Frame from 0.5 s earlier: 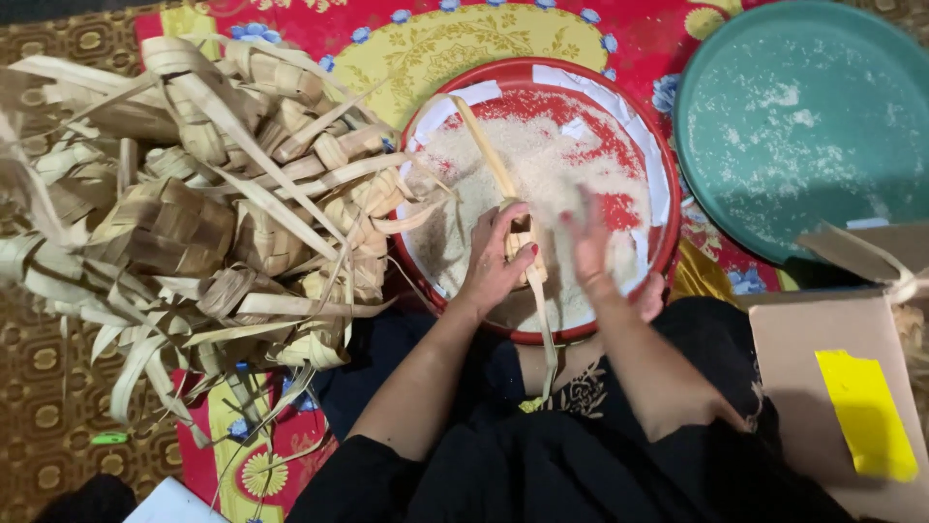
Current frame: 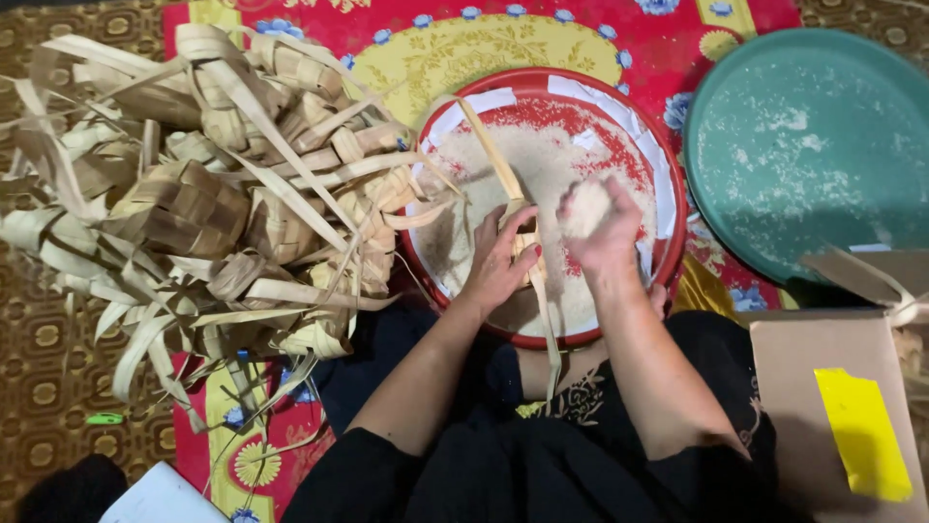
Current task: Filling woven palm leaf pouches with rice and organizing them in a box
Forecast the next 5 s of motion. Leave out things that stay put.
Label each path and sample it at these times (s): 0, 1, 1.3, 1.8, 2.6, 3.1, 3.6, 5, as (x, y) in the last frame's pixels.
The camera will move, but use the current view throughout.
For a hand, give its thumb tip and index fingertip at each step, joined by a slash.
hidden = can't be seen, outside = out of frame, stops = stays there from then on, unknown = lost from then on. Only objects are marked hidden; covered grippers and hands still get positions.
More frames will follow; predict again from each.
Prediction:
right hand: (617, 179)/(596, 180) (549, 205)/(546, 202) (594, 175)/(573, 176) (592, 143)/(554, 160) (572, 173)/(558, 184) (596, 135)/(567, 150) (552, 244)/(556, 217) (535, 217)/(524, 202)

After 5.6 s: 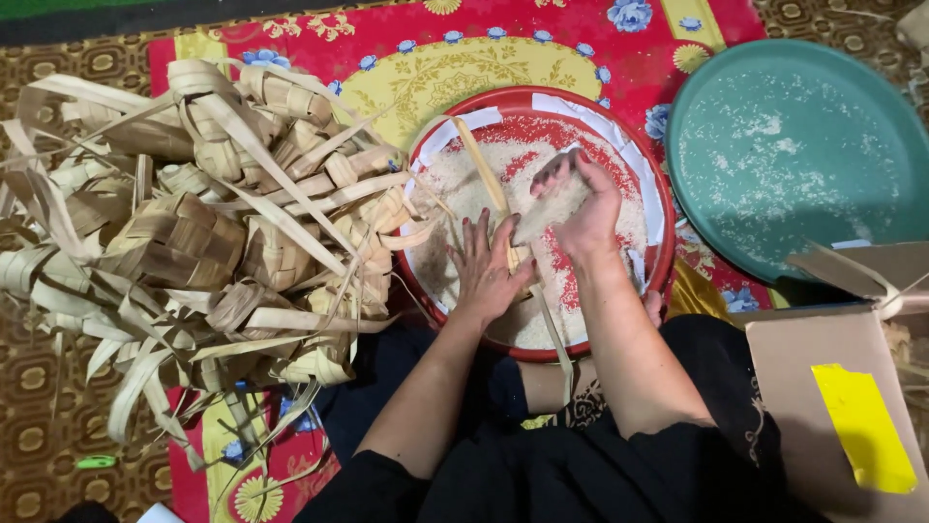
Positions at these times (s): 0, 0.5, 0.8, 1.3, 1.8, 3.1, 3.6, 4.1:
woven palm leaf pouch: (518, 257) (522, 259) (521, 250) (519, 253) (512, 257) (495, 246) (495, 233) (485, 225)
left hand: (531, 261)/(516, 216) (535, 261)/(517, 217) (536, 262)/(519, 219) (531, 259)/(516, 214) (531, 264)/(516, 210) (488, 237)/(493, 194) (484, 223)/(491, 179) (469, 209)/(469, 177)
right hand: (587, 151)/(567, 165) (599, 191)/(611, 181) (508, 202)/(499, 189) (567, 182)/(549, 188) (559, 167)/(551, 184) (526, 321)/(514, 303) (486, 309)/(467, 295) (497, 218)/(481, 197)

